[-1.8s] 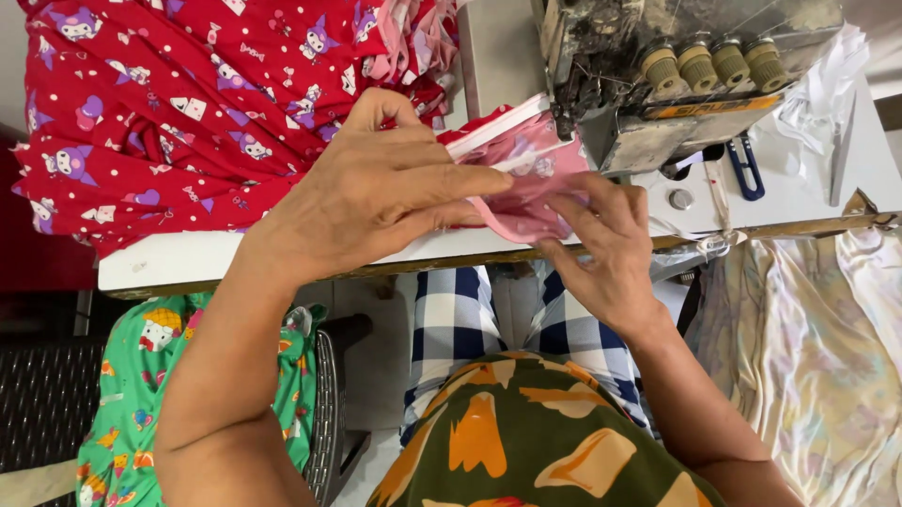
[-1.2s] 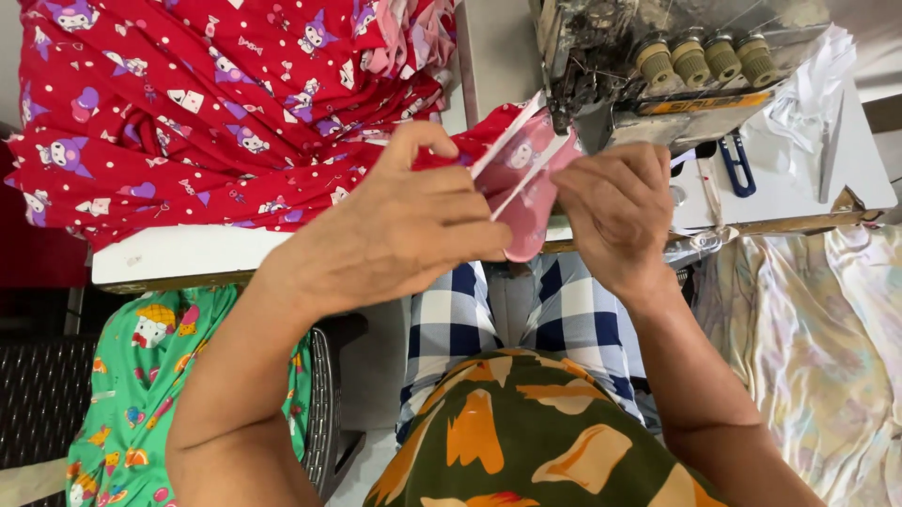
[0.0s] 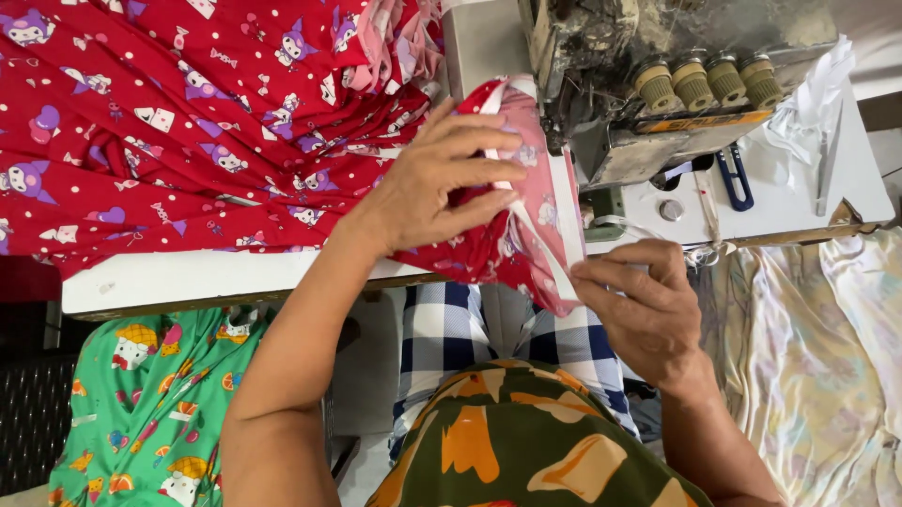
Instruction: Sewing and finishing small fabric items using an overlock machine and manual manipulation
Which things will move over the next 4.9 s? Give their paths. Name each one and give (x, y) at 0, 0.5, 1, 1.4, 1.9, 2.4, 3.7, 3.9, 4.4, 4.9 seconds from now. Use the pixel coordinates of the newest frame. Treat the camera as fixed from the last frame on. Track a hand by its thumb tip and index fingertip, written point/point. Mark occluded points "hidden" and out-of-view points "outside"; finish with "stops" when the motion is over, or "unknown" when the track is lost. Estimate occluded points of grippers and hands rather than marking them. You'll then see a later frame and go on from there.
red cartoon-print garment: (352, 204) (345, 202) (355, 294) (360, 294) (353, 244) (313, 211) (339, 247) (342, 237) (359, 220) (350, 191)
white elastic loop: (550, 204) (522, 181) (529, 305) (540, 300) (545, 241) (537, 179) (548, 245) (547, 228) (543, 172) (513, 105)
left hand: (511, 209)/(524, 182) (475, 197)/(472, 199) outside/(478, 505) outside/(509, 483) (512, 269)/(524, 237) (498, 200)/(514, 185) (524, 256)/(510, 243) (520, 223)/(523, 198) (521, 213)/(538, 219) (503, 139)/(528, 145)
right hand: (580, 284)/(576, 288) (563, 211)/(559, 204) (543, 244)/(537, 242) (560, 358)/(540, 347) (570, 351)/(561, 342) (556, 256)/(555, 256) (571, 344)/(560, 351) (570, 313)/(558, 322) (564, 251)/(551, 260) (534, 220)/(511, 187)

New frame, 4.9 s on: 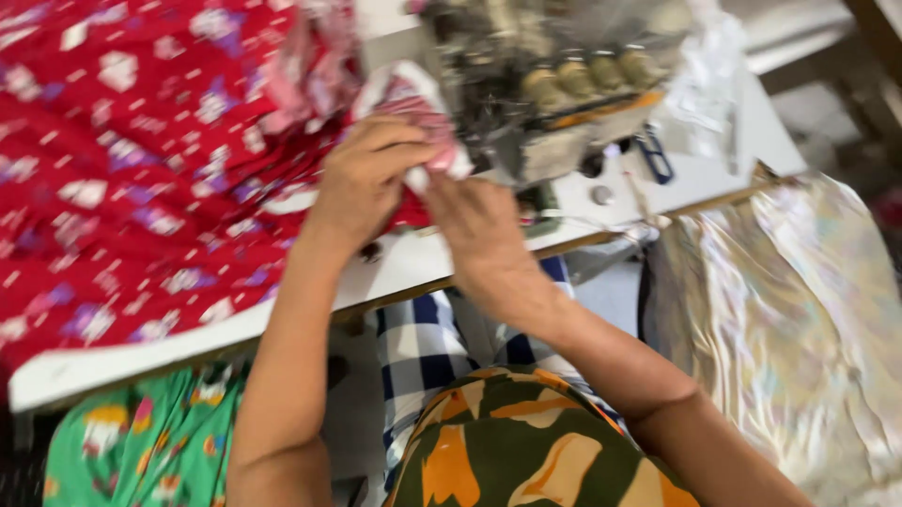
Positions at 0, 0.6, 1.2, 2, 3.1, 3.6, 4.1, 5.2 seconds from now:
red cartoon-print garment: (275, 225) (295, 226) (220, 286) outside hidden hidden outside outside
blue thread snips: (654, 154) (651, 141) (641, 208) (684, 172) hidden hidden hidden (685, 169)
white elastic loop: (416, 120) (399, 172) (394, 207) hidden hidden hidden hidden hidden
left hand: (416, 152)/(439, 154) (384, 214)/(406, 196) (379, 193)/(371, 185) (8, 298)/(63, 288) unknown
right hand: (459, 222)/(431, 195) (631, 144)/(659, 143) (598, 211)/(622, 191) (669, 193)/(671, 169) unknown

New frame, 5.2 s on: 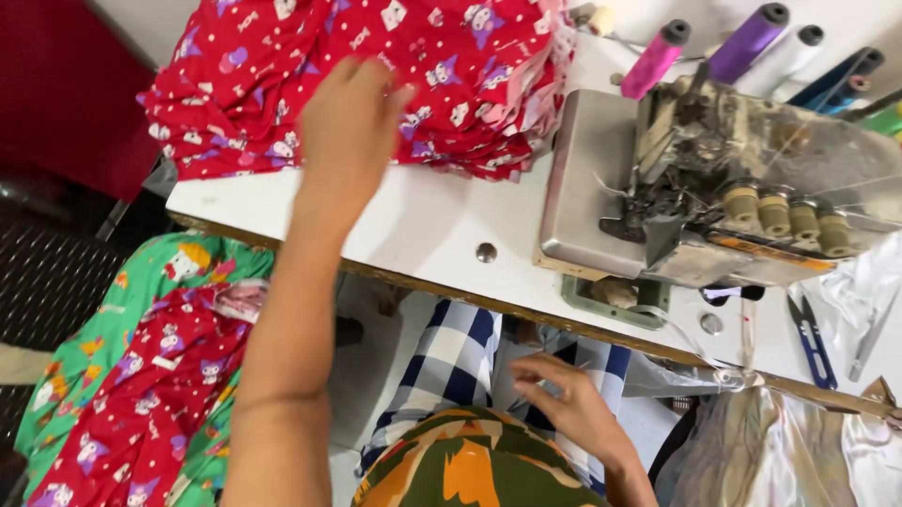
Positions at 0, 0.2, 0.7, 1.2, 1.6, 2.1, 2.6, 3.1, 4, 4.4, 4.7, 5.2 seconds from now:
red cartoon-print garment: (366, 70) (366, 70) (352, 66) (239, 144) (365, 258) (466, 240) (525, 230) (482, 212) (478, 210) (464, 215) (474, 218) (463, 219)
left hand: (408, 88)/(386, 105) outside/(514, 11) outside (516, 156)/(503, 173) (224, 146)/(224, 109) (541, 89)/(569, 91) (647, 145)/(643, 155) (638, 227)/(647, 212) (656, 231)/(665, 224) (655, 232)/(658, 225) (661, 239)/(666, 231) (716, 400)/(718, 316)
right hand: (518, 386)/(507, 367) (511, 399)/(499, 378) (512, 426)/(500, 407) (535, 291)/(554, 220) (609, 151)/(635, 120) (595, 304)/(604, 305) (654, 314)/(671, 315) (649, 308)/(656, 262) (886, 298)/(883, 288) (889, 283)/(887, 290) outside (754, 396)/(755, 389)

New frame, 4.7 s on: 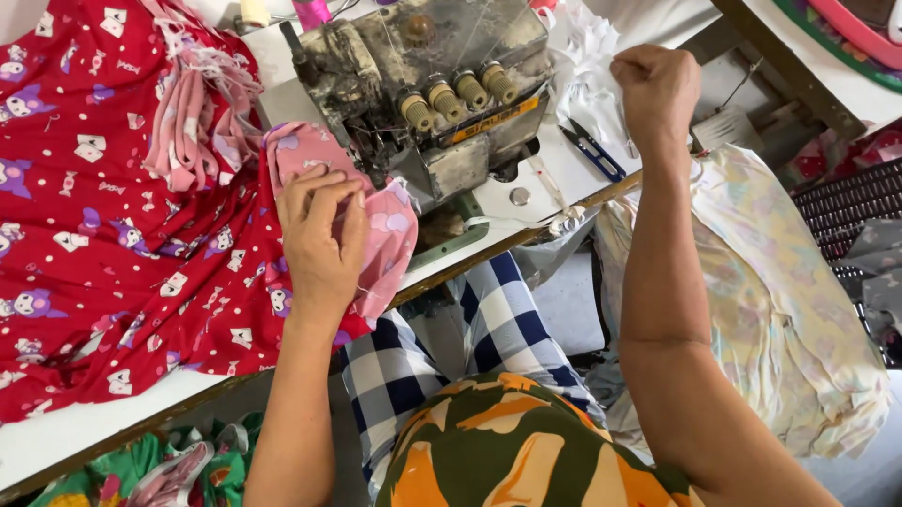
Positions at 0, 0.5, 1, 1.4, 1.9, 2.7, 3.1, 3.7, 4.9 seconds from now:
red cartoon-print garment: (225, 289) (221, 296) (221, 296) (221, 296) (221, 296) (210, 277) (211, 271) (211, 267) (213, 274)
white elastic loop: hidden (460, 274) (453, 290) (469, 280) (403, 327) (374, 253) (372, 247) (374, 247) (391, 238)
left hand: (357, 197)/(357, 187) (477, 293)/(438, 226) (452, 346)/(425, 309) (460, 334)/(447, 318) (416, 303)/(423, 295) (346, 189)/(349, 197) (350, 188)/(350, 192) (354, 208)/(358, 209) (348, 183)/(345, 185)
right hand: (620, 67)/(613, 59) (499, 267)/(498, 261) (473, 253)/(469, 247) (495, 231)/(489, 222) (421, 313)/(428, 270) (400, 233)/(403, 240) (384, 238)/(389, 240) (398, 249)/(402, 252) (417, 247)/(431, 254)

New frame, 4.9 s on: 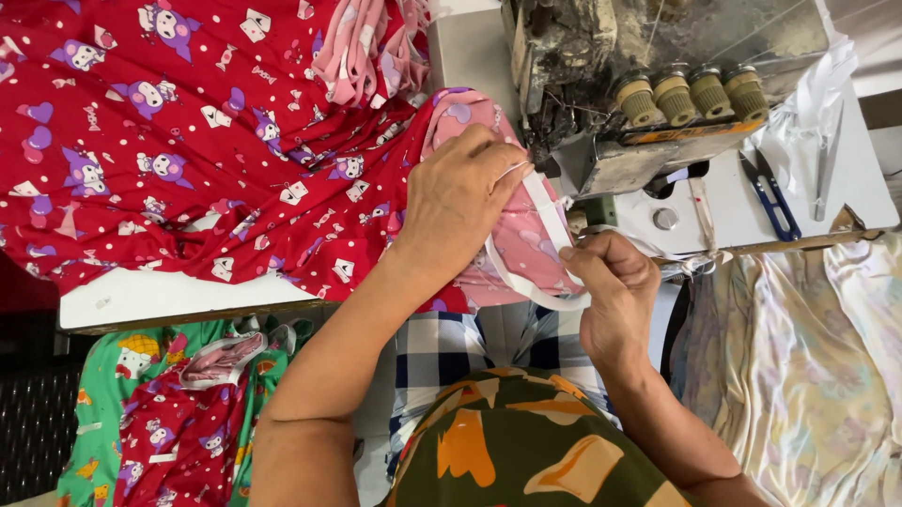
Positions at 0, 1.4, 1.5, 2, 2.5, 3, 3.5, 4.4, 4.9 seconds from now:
red cartoon-print garment: (345, 211) (319, 233) (317, 236) (305, 257) (300, 282) (292, 266) (293, 288) (295, 306) (275, 299)
white elastic loop: (543, 239) (519, 220) (518, 219) (511, 227) (494, 265) (513, 268) (505, 263) (492, 258) (473, 264)
left hand: (525, 166)/(520, 168) (507, 109)/(503, 105) (505, 110)/(503, 103) (493, 147)/(489, 132) (484, 377)/(493, 339) (400, 229)/(407, 226) (365, 304)/(359, 301) (445, 323)/(459, 347) (432, 294)/(428, 323)
right hand: (562, 256)/(575, 269) (529, 222)/(576, 243) (530, 225)/(575, 244) (520, 241)/(543, 238) (478, 370)/(476, 346) (511, 364)/(505, 353) (505, 358)/(492, 345) (484, 363)/(469, 351) (470, 376)/(497, 313)

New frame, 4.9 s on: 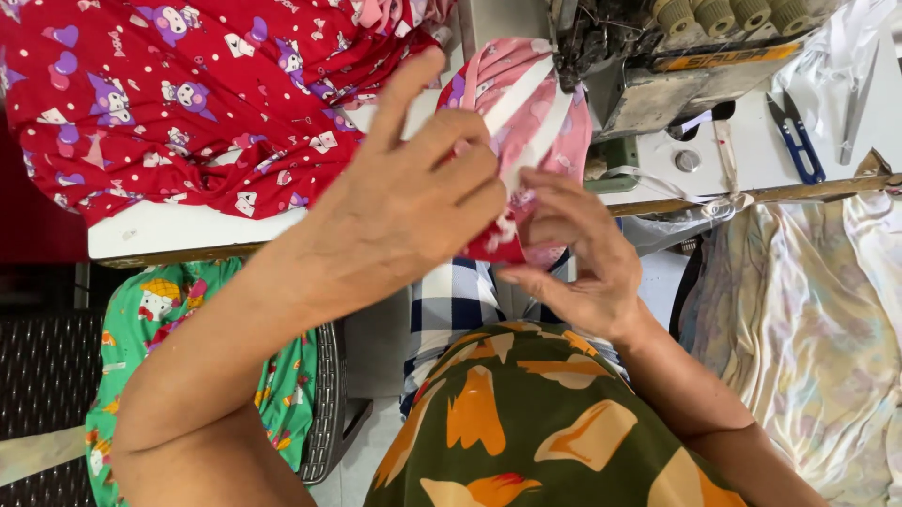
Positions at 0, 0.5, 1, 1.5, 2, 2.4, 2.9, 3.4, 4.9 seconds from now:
red cartoon-print garment: (331, 148) (339, 141) (339, 147) (375, 153) (387, 161) (383, 147) (362, 92) (350, 140) (369, 150)
white elastic loop: (524, 127) (516, 115) (529, 133) (555, 155) (562, 172) (565, 152) (557, 89) (538, 140) (561, 168)
left hand: (481, 160)/(475, 193) (460, 171)/(468, 180) (475, 203)/(497, 231) (514, 216)/(518, 237) (512, 184)/(509, 193) (514, 177)/(514, 179) (511, 78)/(512, 78) (483, 206)/(514, 243) (532, 187)/(547, 151)
right hand: (506, 269)/(538, 197) (537, 209)/(556, 176) (547, 160)/(552, 159) (573, 234)/(569, 223) (597, 260)/(581, 258) (601, 249)/(583, 248) (576, 141)/(569, 144) (570, 119)/(558, 106) (589, 281)/(573, 290)

